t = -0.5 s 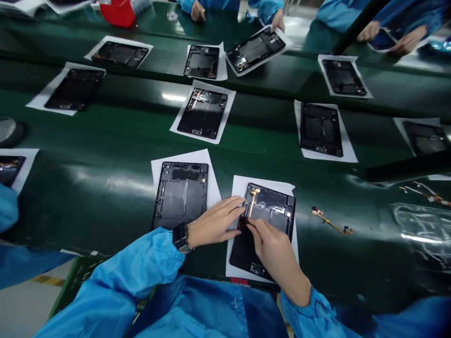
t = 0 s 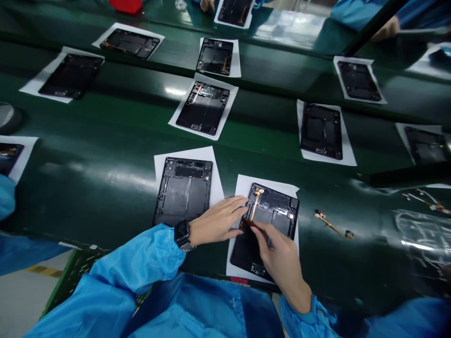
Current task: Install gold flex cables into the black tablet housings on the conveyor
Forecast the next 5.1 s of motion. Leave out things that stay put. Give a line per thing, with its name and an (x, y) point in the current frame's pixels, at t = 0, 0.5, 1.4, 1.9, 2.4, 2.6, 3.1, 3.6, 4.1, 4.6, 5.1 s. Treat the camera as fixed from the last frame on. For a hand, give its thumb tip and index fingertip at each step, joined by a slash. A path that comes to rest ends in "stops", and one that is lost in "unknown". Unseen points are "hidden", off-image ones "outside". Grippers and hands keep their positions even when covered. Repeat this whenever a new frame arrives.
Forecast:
black tablet housing on white sheet: (266, 232) (266, 232) (266, 232) (247, 226) (211, 120) (205, 115) stops
black tablet housing on white sheet: (321, 131) (321, 131) (321, 131) (321, 131) (321, 131) (321, 131) (295, 133) (269, 231) (272, 236) stops
gold flex cable: (254, 206) (256, 204) (259, 205) (254, 207) (240, 168) (232, 147) (211, 90) stops
gold flex cable: (333, 226) (333, 226) (333, 226) (335, 221) (336, 215) (337, 212) (351, 231) (312, 219) (275, 207) (261, 199) (261, 202)
left hand: (242, 232)/(251, 211) (243, 232)/(253, 211) (242, 236)/(255, 215) (267, 184)/(266, 182) (269, 72)/(266, 65) (288, 133)/(286, 125) (305, 159)/(304, 160) (265, 276)/(261, 267) (265, 225)/(272, 221) (262, 218)/(264, 220) (260, 219)/(264, 217)
right hand: (257, 230)/(252, 224) (250, 224)/(246, 224) (253, 227)/(246, 224) (330, 208)/(329, 207) (337, 211)/(332, 213) (357, 214)/(347, 209) (387, 238)/(377, 232) unknown

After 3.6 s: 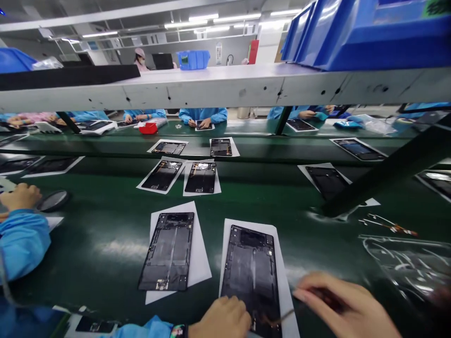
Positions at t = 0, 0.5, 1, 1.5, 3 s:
gold flex cable: (271, 251) (240, 244) (235, 240) (236, 244) (238, 243)
left hand: (250, 335)/(242, 320) (232, 260)/(237, 256) (232, 256)/(235, 258) (231, 258)/(235, 255) (235, 262)/(239, 260)

